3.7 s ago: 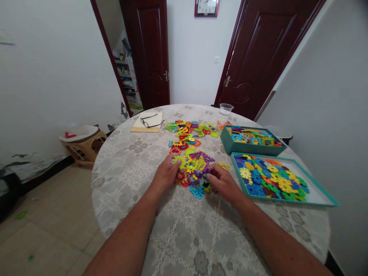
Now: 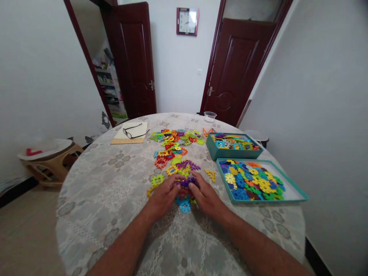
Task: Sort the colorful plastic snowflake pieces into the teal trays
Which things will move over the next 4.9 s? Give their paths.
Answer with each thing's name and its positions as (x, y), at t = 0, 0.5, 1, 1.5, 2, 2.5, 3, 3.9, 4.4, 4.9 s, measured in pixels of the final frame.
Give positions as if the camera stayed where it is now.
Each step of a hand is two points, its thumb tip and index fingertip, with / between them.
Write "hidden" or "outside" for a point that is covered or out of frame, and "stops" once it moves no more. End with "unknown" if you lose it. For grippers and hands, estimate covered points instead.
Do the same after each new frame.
bunch of purple plastic pieces: (186, 182) (204, 145) hidden hidden hidden hidden hidden hidden hidden hidden
purple triangle pieces: (187, 165) (187, 165) (187, 165) (186, 164) (183, 164) (188, 163) (195, 181) hidden hidden hidden
left hand: (182, 185)/(186, 181) (172, 180)/(176, 178) (171, 180)/(174, 178) (170, 179)/(171, 178) (166, 178)/(169, 176) (168, 183)/(169, 178) (148, 169)/(155, 169) (160, 189)/(163, 175) (163, 190)/(169, 179) (172, 190)/(174, 169)
right hand: (190, 186)/(187, 178) (204, 146)/(206, 148) (218, 129)/(218, 127) (193, 169)/(193, 162) (185, 166)/(185, 165) (187, 168)/(187, 166) (196, 186)/(199, 185) (206, 160)/(203, 157) (199, 189)/(195, 181) (200, 184)/(199, 178)

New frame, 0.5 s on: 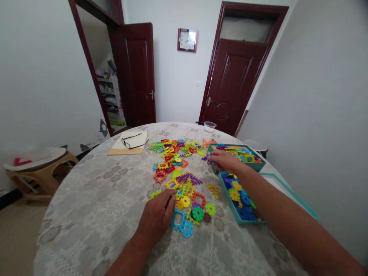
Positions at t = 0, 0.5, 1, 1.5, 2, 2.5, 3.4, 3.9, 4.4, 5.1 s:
purple triangle pieces: (189, 179) (189, 179) (188, 178) (185, 177) (190, 177) (199, 199) hidden hidden hidden hidden
left hand: (174, 198)/(178, 195) (173, 197)/(176, 195) (171, 196)/(173, 195) (167, 194)/(170, 192) (169, 200)/(170, 194) (149, 185)/(156, 184) (161, 208)/(163, 191) (164, 209)/(170, 195) (174, 209)/(175, 184) (185, 211)/(185, 187)
right hand: (207, 159)/(209, 161) (221, 141)/(220, 139) (196, 183)/(195, 176) (188, 180)/(187, 179) (190, 183)/(190, 180) (201, 206)/(203, 203) (210, 175)/(207, 170) (203, 208)/(198, 197) (204, 202)/(202, 194) (195, 204)/(193, 198)

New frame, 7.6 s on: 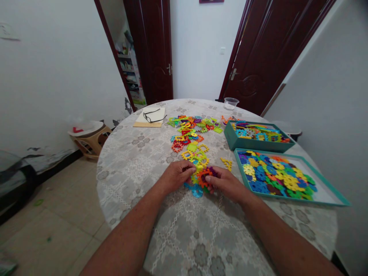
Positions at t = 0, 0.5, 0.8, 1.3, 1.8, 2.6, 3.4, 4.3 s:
bunch of orange and purple frame pieces: (206, 177) (214, 168) (213, 169) (206, 175) (227, 154) (262, 140) hidden hidden
blue square frame piece: (190, 186) (190, 185) (193, 183) (198, 177) (260, 188) hidden hidden hidden
left hand: (196, 170)/(196, 174) (190, 191)/(196, 184) (192, 187)/(196, 185) (195, 168)/(198, 168) (188, 161)/(189, 162) (179, 160)/(180, 157) (183, 162)/(184, 163) (183, 162)/(183, 163)
right hand: (204, 178)/(204, 178) (212, 169)/(213, 170) (211, 169)/(212, 170) (207, 177)/(206, 174) (227, 157)/(227, 154) (262, 139)/(261, 136) (254, 153)/(253, 154) (266, 154)/(268, 156)

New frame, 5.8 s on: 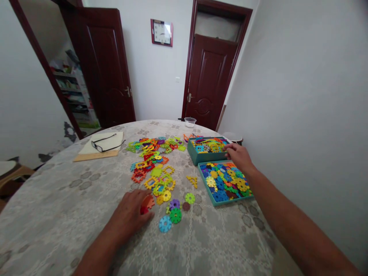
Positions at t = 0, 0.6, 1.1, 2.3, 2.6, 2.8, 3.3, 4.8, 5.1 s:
purple snowflake piece: (174, 204) (175, 205) (178, 203) (167, 226) (166, 227) (166, 227) (165, 222) (231, 184) (231, 184)
red snowflake piece: (144, 209) (151, 204) (147, 200) (145, 215) (143, 215) (142, 215) (150, 205) hidden hidden
orange square tile: (149, 202) (157, 202) (153, 198) (138, 210) hidden hidden hidden (136, 209) (136, 209)
left hand: (149, 211)/(151, 194) (159, 207)/(160, 186) (150, 203)/(156, 183) (146, 217)/(146, 209) (144, 222)/(143, 213) (144, 222)/(141, 213) (156, 206)/(154, 208) (180, 218)/(178, 207) (173, 207)/(171, 210)
right hand: (227, 150)/(223, 149) (176, 209)/(174, 197) (177, 204)/(175, 205) (168, 235)/(163, 223) (167, 235)/(165, 219) (167, 235)/(167, 220) (167, 229)/(160, 211) (192, 202)/(191, 199) (192, 204)/(189, 199)

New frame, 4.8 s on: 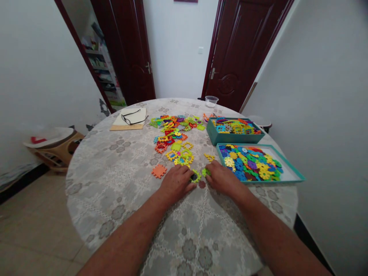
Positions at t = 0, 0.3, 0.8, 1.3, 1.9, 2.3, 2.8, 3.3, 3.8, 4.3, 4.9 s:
orange square tile: (159, 170) (159, 170) (159, 170) (156, 171) (165, 176) (165, 175) (164, 174) (164, 168) (166, 169) hidden hidden
lime snowflake piece: (206, 172) (206, 174) (207, 176) (199, 179) (206, 175) (205, 185) (236, 153) hidden hidden hidden hidden
lime frame piece: (195, 176) (193, 172) (161, 161) (158, 169) (164, 168) (166, 173) (166, 174) (168, 165) (172, 169) (178, 172) (185, 173)
small dark disc: (194, 177) (194, 177) (194, 177) (194, 177) (201, 178) (203, 186) hidden hidden hidden hidden hidden
left hand: (195, 186)/(194, 177) (190, 176)/(188, 178) (152, 161)/(153, 167) (159, 173)/(160, 166) (167, 173)/(167, 168) (168, 178)/(169, 167) (167, 178)/(166, 171) (169, 171)/(174, 160) (171, 169)/(174, 157) (177, 168)/(181, 162) (183, 174)/(188, 163)
right hand: (208, 175)/(207, 173) (208, 177)/(205, 172) (206, 180)/(207, 176) (200, 182)/(196, 177) (204, 182)/(201, 178) (208, 191)/(204, 188) (233, 154)/(231, 152) (206, 164)/(201, 154) (191, 172)/(189, 168) (182, 183)/(180, 177) (187, 176)/(187, 171)

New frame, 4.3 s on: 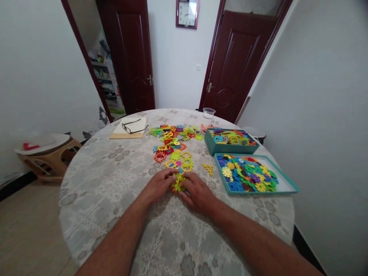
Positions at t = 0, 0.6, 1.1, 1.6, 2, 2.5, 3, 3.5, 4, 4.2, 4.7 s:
yellow triangle piece: (209, 169) (209, 169) (209, 169) (209, 169) (205, 167) (195, 164) (198, 152) (209, 131) hidden hidden hidden
lime frame piece: (178, 182) (185, 183) (213, 141) (213, 132) hidden hidden hidden hidden hidden hidden hidden
yellow frame piece: (186, 156) (186, 156) (186, 156) (186, 156) (186, 156) (186, 156) (186, 156) (186, 156) (186, 157) (185, 158) (187, 166)
left hand: (177, 178)/(180, 172) (183, 184)/(188, 173) (175, 176)/(178, 172) (169, 173)/(172, 171) (168, 173)/(171, 169) (167, 174)/(169, 169) (167, 175)/(168, 171) (166, 175)/(168, 172) stops
right hand: (181, 194)/(179, 187) (187, 186)/(187, 181) (215, 145)/(215, 141) (216, 132)/(215, 128) (208, 166)/(208, 163) (195, 168)/(196, 165) (202, 155)/(198, 149) (212, 132)/(210, 129) (188, 158)/(188, 155) (188, 160)/(187, 158) (192, 172)/(191, 170)

